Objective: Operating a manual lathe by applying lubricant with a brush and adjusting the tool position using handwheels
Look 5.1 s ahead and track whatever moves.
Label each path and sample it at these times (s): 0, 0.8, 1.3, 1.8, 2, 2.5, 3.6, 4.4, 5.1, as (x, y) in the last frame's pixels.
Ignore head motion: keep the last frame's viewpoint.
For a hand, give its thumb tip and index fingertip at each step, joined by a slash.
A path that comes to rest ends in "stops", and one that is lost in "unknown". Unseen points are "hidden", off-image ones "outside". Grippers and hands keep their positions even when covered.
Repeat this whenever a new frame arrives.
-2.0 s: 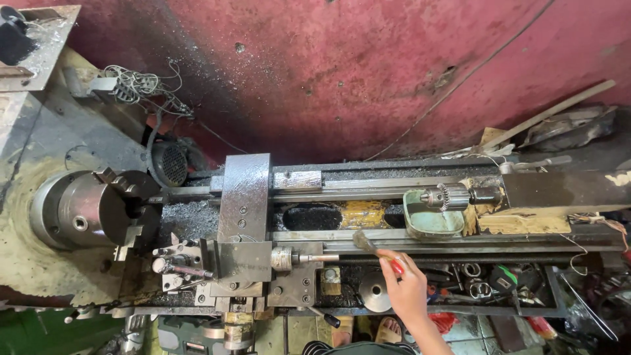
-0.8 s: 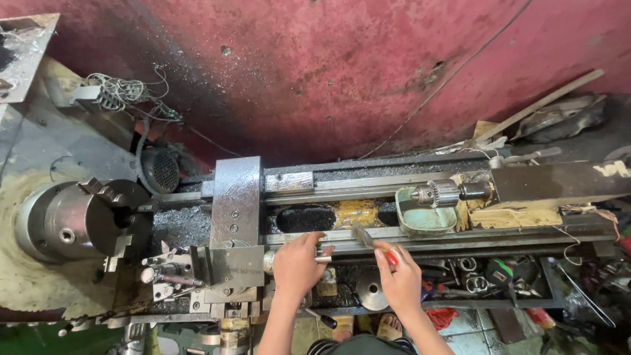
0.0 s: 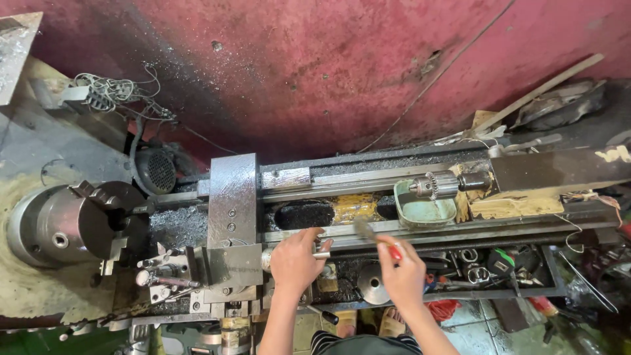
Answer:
red-handled paintbrush: (381, 243) (389, 243) (364, 250) (395, 244) (394, 243) (353, 250) (374, 247) (344, 243) (404, 243)
left hand: (328, 239)/(320, 233) (328, 238)/(320, 233) (328, 239)/(321, 233) (327, 237)/(322, 232) (327, 237)/(322, 231) (328, 235)/(321, 235) (329, 236)/(321, 238) (327, 236)/(320, 239) (337, 258)/(323, 268)
right hand: (381, 247)/(377, 240) (387, 248)/(384, 241) (365, 255)/(360, 249) (396, 249)/(393, 241) (395, 247)/(393, 238) (356, 255)/(351, 248) (374, 253)/(372, 247) (347, 246)/(342, 243) (407, 247)/(403, 241)

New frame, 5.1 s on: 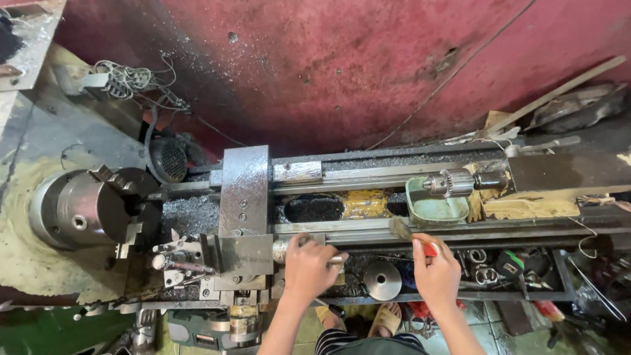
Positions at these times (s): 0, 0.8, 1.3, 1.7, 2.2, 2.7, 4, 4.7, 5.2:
red-handled paintbrush: (415, 241) (365, 234) (339, 259) (344, 236) (327, 257) (318, 254) (330, 244) stops
left hand: (347, 252)/(333, 262) (332, 284)/(325, 283) (316, 266)/(320, 268) stops
right hand: (418, 244)/(414, 238) (377, 238)/(370, 234) (343, 256)/(337, 254) (346, 240)/(341, 235) (334, 258)/(327, 256) (327, 254)/(318, 251) (337, 244)/(329, 242) (346, 241)/(340, 240) (341, 244)/(334, 240)

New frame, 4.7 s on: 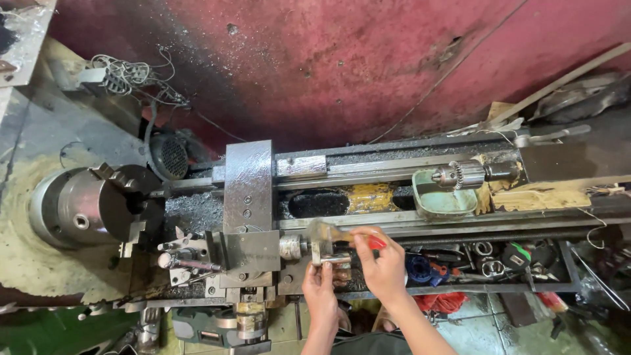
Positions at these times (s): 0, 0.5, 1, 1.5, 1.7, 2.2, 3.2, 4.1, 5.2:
right hand: (358, 236)/(351, 235) (353, 239)/(345, 235) (356, 236)/(349, 233) (357, 237)/(351, 234) (356, 237)/(350, 234) (357, 237)/(351, 234) (341, 234)/(336, 231) (345, 235)/(341, 232) (350, 230)/(344, 225)

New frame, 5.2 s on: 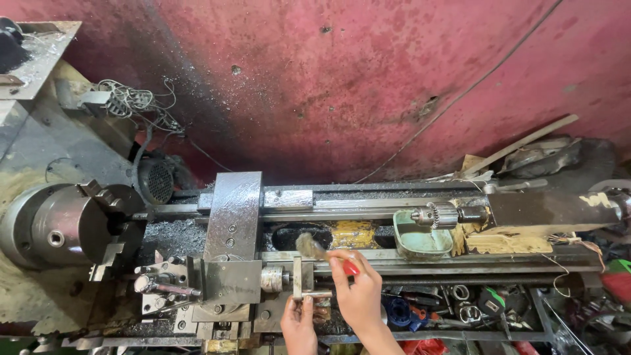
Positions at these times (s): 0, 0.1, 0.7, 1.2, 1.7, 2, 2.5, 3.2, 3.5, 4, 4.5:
red-handled paintbrush: (330, 257) (324, 266) (325, 269) (325, 270) (330, 269) (326, 272) (328, 275) (322, 274) (327, 269) (324, 273) (322, 272)
right hand: (333, 262)/(328, 257) (330, 268)/(324, 265) (333, 269)/(326, 268) (336, 268)/(328, 266) (339, 267)/(332, 267) (336, 270)/(328, 271) stops

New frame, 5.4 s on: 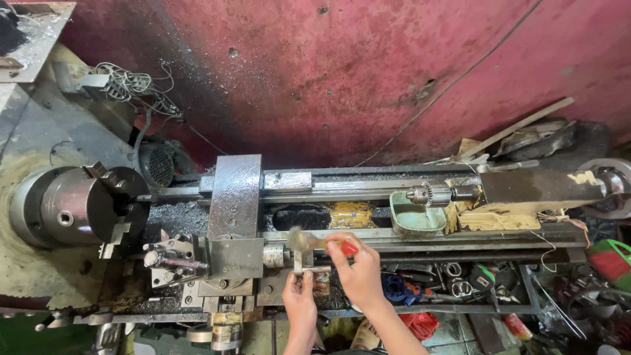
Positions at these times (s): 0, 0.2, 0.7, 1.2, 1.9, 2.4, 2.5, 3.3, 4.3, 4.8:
red-handled paintbrush: (322, 244) (322, 246) (322, 248) (322, 255) (337, 244) (330, 243) (329, 236) (326, 250) (325, 239) (307, 232)
left hand: (308, 271)/(311, 274) (308, 270)/(311, 274) (308, 271)/(311, 273) (309, 269)/(312, 267) (309, 271)/(311, 270) (312, 284)/(312, 282) (313, 284)/(312, 281) (280, 269)/(278, 240) stops
right hand: (331, 244)/(325, 242) (332, 244)/(326, 243) (330, 246)/(324, 244) (329, 252)/(325, 252) (345, 244)/(339, 244) (331, 240)/(326, 241) (334, 235)/(329, 234) (326, 246)/(321, 250) (329, 235)/(319, 236) (319, 235)/(311, 229)

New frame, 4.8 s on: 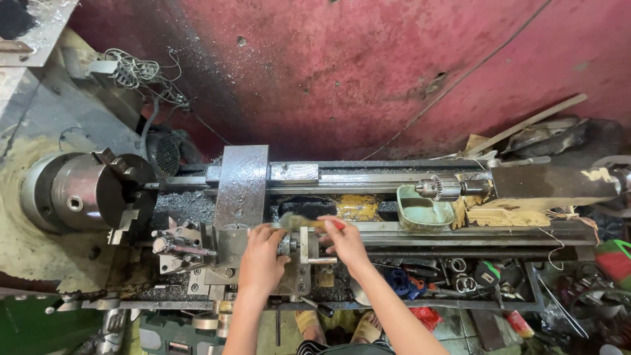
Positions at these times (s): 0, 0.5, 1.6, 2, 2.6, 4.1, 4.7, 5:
red-handled paintbrush: (314, 224) (312, 226) (340, 218) (301, 220) (366, 225) (340, 223) (390, 230) (352, 239)
right hand: (325, 226)/(318, 221) (324, 226)/(316, 223) (344, 218)/(339, 216) (307, 215)/(301, 217) (373, 225)/(367, 223) (348, 228)/(342, 224) (396, 231)/(390, 229) (361, 241)/(355, 237)

